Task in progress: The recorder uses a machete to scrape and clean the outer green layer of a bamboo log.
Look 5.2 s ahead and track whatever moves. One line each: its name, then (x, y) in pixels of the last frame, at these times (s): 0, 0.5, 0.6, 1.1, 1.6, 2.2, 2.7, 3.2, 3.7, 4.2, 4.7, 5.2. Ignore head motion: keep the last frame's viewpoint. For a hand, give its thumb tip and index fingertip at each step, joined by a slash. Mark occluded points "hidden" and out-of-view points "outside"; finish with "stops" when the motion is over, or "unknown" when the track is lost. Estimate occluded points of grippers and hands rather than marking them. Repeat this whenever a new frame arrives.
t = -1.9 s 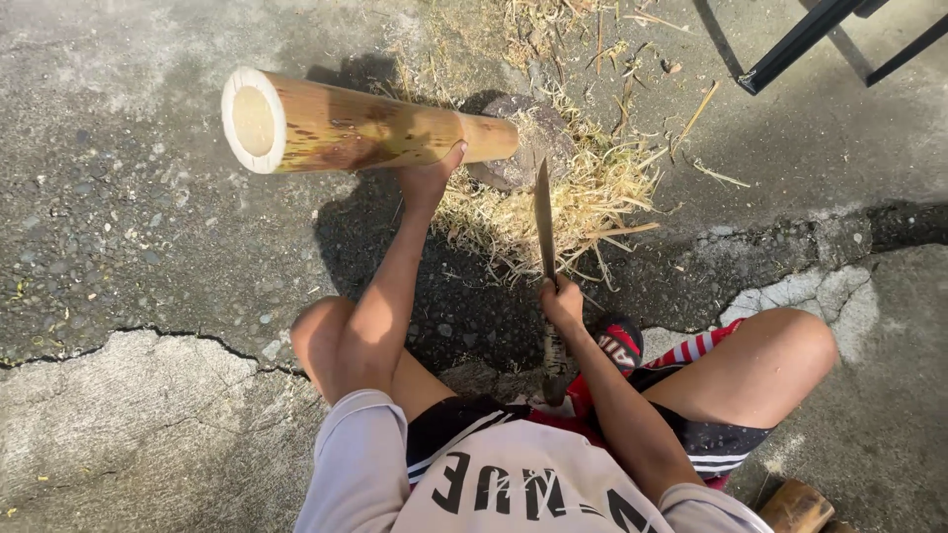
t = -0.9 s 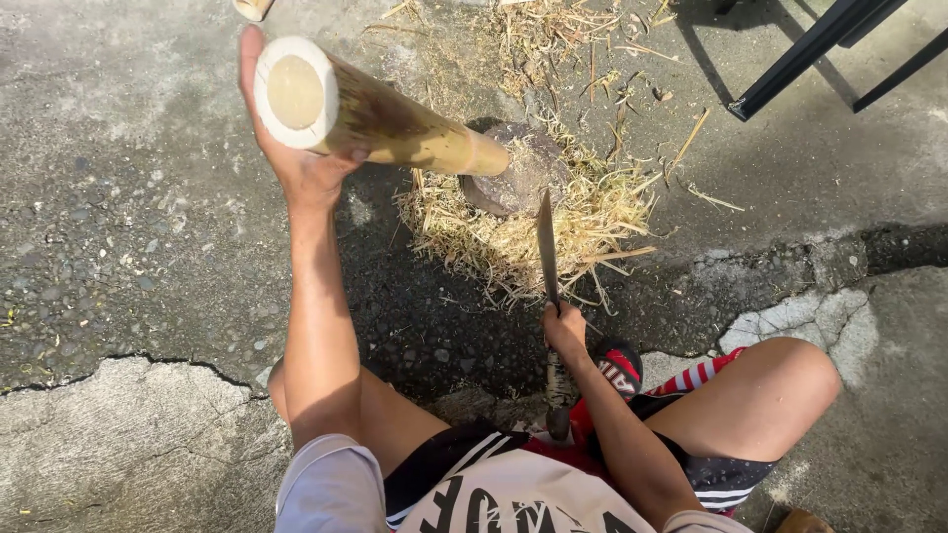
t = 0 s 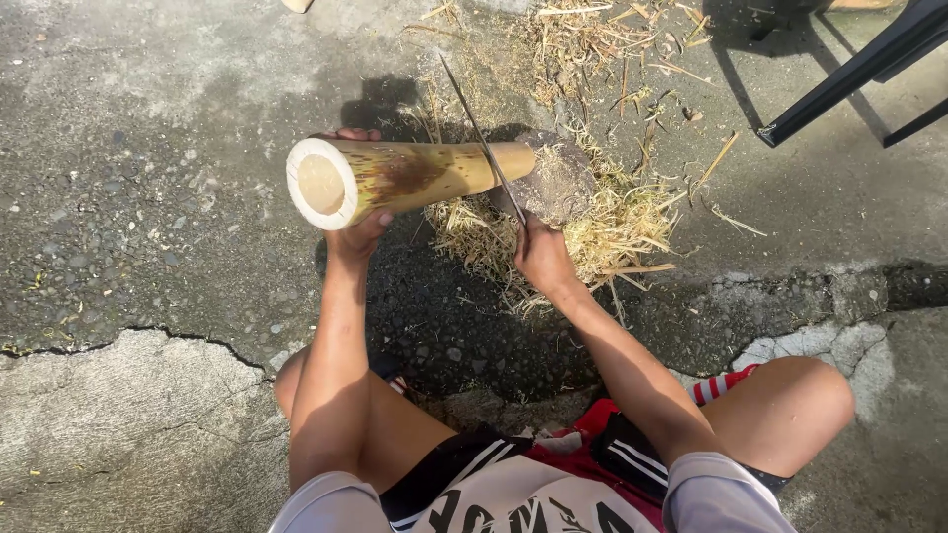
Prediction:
yellow bamboo log: (415, 175) (414, 173) (413, 172) (402, 164) (406, 168) (372, 162) (375, 146) (402, 142) (409, 134) (405, 143) (400, 143) (366, 134)
machete: (501, 178) (494, 181) (527, 205) (571, 248) (556, 267) (562, 269) (558, 257) (551, 251) (548, 255) (545, 260) (560, 282) (566, 285)
left hand: (391, 212)/(337, 133) (381, 209)/(329, 130) (379, 209)/(326, 130) (362, 189)/(313, 126) (369, 193)/(320, 129) (274, 162)/(254, 138) (342, 152)/(259, 138) (421, 169)/(394, 139) (448, 178)/(431, 157) (450, 180)/(427, 155) (450, 178)/(427, 154) (427, 156)/(388, 135)
right hand: (524, 226)/(521, 219) (524, 228)/(523, 225) (539, 229)/(537, 226) (568, 274)/(569, 277) (548, 301)/(561, 293) (554, 296)/(547, 294) (550, 277)/(543, 286) (547, 285)/(553, 267) (542, 290)/(546, 275) (537, 291)/(545, 269) (550, 309)/(556, 305) (566, 305)/(552, 304)

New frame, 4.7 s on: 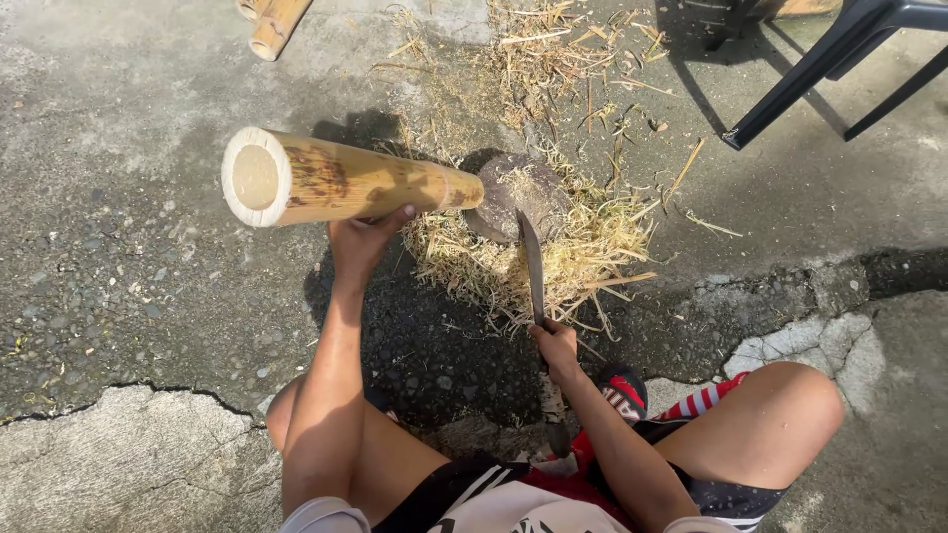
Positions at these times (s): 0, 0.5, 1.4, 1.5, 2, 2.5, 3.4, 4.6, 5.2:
yellow bamboo log: (358, 182) (322, 177) (342, 222) (339, 210) (350, 195) (354, 274) (372, 285) stops
machete: (538, 299) (543, 301) (542, 307) (540, 305) (541, 311) (544, 321) (540, 319) (525, 311) (524, 309)
left hand: (410, 211)/(387, 190) (384, 192)/(345, 177) (394, 241)/(326, 208) (398, 246)/(338, 220) (401, 264)/(350, 245) (379, 306)/(343, 308) (405, 326)/(396, 315) (443, 372)/(441, 331) (436, 367)/(432, 329)
right hand: (531, 327)/(537, 322) (546, 321)/(532, 322) (536, 325)/(530, 326) (533, 328)/(529, 328) (531, 334)/(530, 334) (532, 342)/(532, 341) (526, 339)/(527, 339) (521, 332)/(517, 340) (520, 331)/(515, 338)

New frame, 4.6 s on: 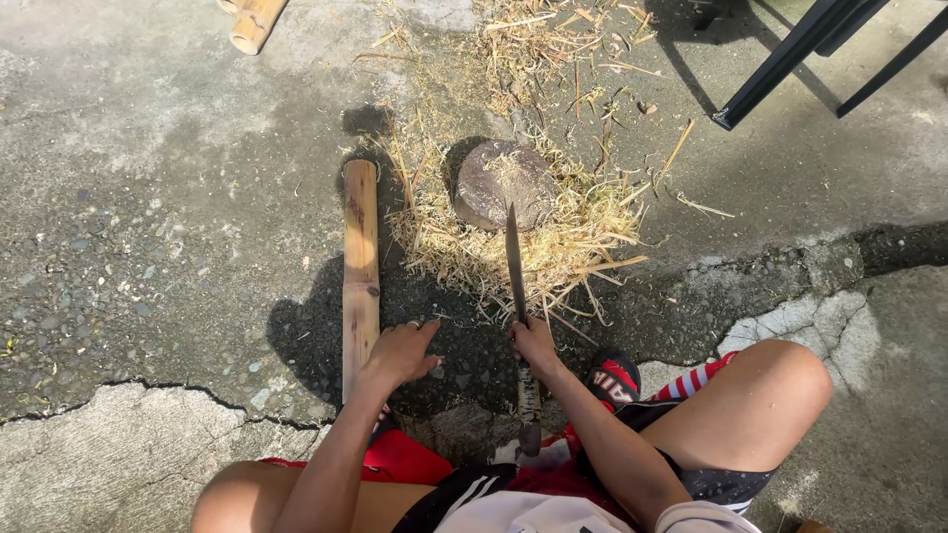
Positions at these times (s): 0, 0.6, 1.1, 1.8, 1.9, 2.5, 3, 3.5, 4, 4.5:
yellow bamboo log: (361, 278) (361, 278) (361, 278) (361, 278) (361, 278) (359, 278) (359, 278) (361, 278) (362, 272) (407, 233)
left hand: (435, 362)/(433, 322) (429, 358)/(423, 320) (429, 359)/(425, 318) (420, 350)/(411, 311) (415, 345)/(407, 309) (383, 368)/(332, 333) (384, 365)/(334, 333) (383, 376)/(331, 332) (387, 381)/(333, 361) (418, 339)/(413, 330)

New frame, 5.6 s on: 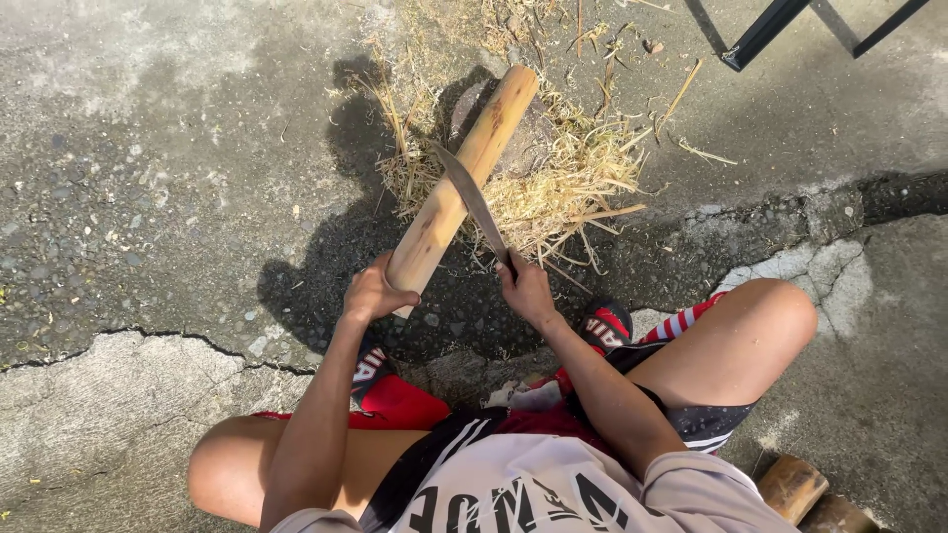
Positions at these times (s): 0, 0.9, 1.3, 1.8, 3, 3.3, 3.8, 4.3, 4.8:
yellow bamboo log: (461, 185) (458, 184) (457, 184) (458, 182) (441, 175) (448, 180) stops
machete: (493, 238) (525, 198) (527, 195) (546, 174) (536, 218) (539, 219) (497, 228) (503, 214) (523, 200)
left hand: (415, 304)/(393, 251) (401, 296)/(379, 243) (399, 293)/(379, 242) (402, 292)/(379, 241) (384, 266)/(361, 251) (403, 281)/(374, 253) (402, 285)/(379, 256) stops
right hand: (501, 262)/(513, 242) (524, 219)/(531, 207) (532, 217)/(536, 201) (538, 202)/(547, 194) (531, 239)/(529, 243) (535, 232)/(530, 236) (508, 248)/(514, 242) (512, 231)/(518, 225) (521, 213)/(530, 210)

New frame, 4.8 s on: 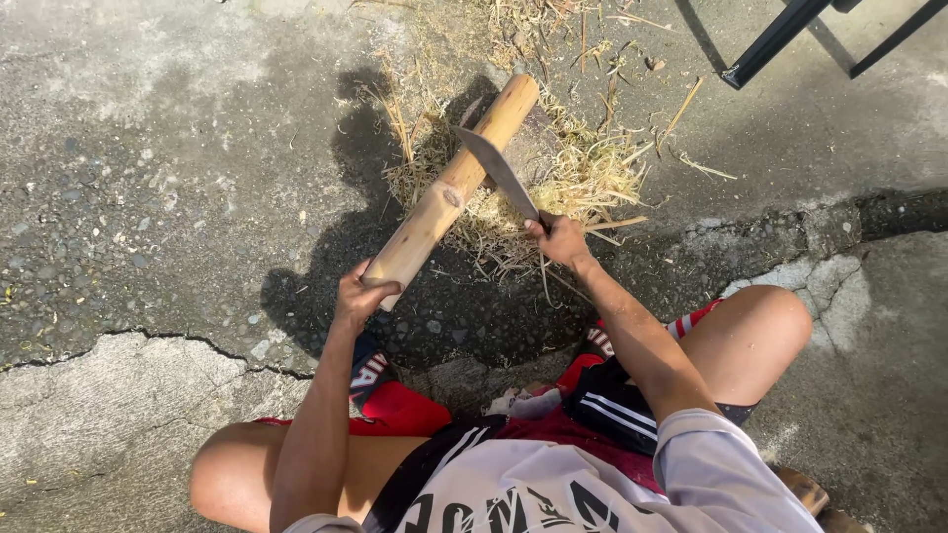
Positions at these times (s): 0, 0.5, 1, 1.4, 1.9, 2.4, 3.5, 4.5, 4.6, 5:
yellow bamboo log: (452, 190) (430, 159) (421, 156) (421, 165) (416, 149) (384, 154) stops
machete: (524, 206) (524, 229) (536, 232) (536, 240) (539, 238) (534, 238) (453, 215) (455, 206) (435, 217) (440, 209)
left hand: (402, 289)/(385, 260) (367, 245)/(394, 244) (374, 233)/(386, 242) (399, 259)/(397, 263) (369, 224)/(380, 229) (328, 171)/(329, 188) (350, 176)/(340, 185) stops
right hand: (523, 219)/(532, 216) (523, 247)/(526, 250) (535, 260)/(537, 266) (535, 261)/(536, 266) (537, 258)/(537, 263) (535, 258)/(536, 264) (461, 244)/(458, 255) (457, 228)/(461, 249) (450, 235)/(451, 239) (451, 237)/(453, 239)

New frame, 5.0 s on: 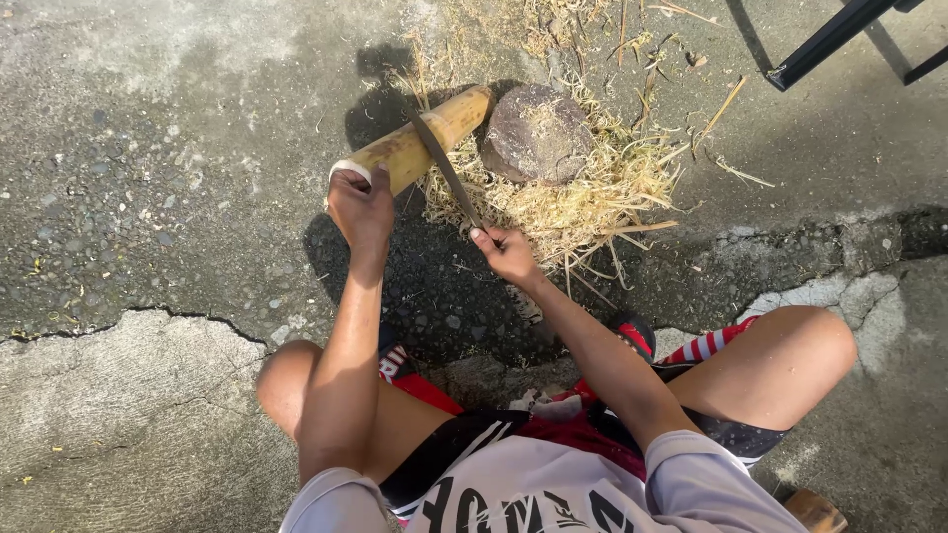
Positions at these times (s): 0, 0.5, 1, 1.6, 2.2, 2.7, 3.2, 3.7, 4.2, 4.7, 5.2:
machete: (465, 204) (476, 199) (476, 201) (480, 201) (478, 205) (489, 203) (476, 213) (482, 208) (492, 197) (477, 210) (492, 198)
left hand: (379, 163)/(369, 181) (372, 163)/(369, 182) (372, 162)/(366, 184) (375, 165)/(368, 179) (383, 170)/(372, 180) (382, 177)/(370, 190) (385, 180)/(374, 184) (385, 184)/(373, 187) (390, 187)/(376, 194) (393, 193)/(378, 199) (386, 188)/(372, 200)
right hand: (475, 234)/(476, 236) (479, 221)/(483, 219) (481, 225)/(486, 225) (485, 229)/(488, 232) (487, 227)/(493, 243) (489, 228)/(496, 244) (487, 239)/(495, 248) (489, 234)/(496, 234) (491, 226)/(503, 242) (485, 234)/(493, 226) (492, 228)/(500, 231)

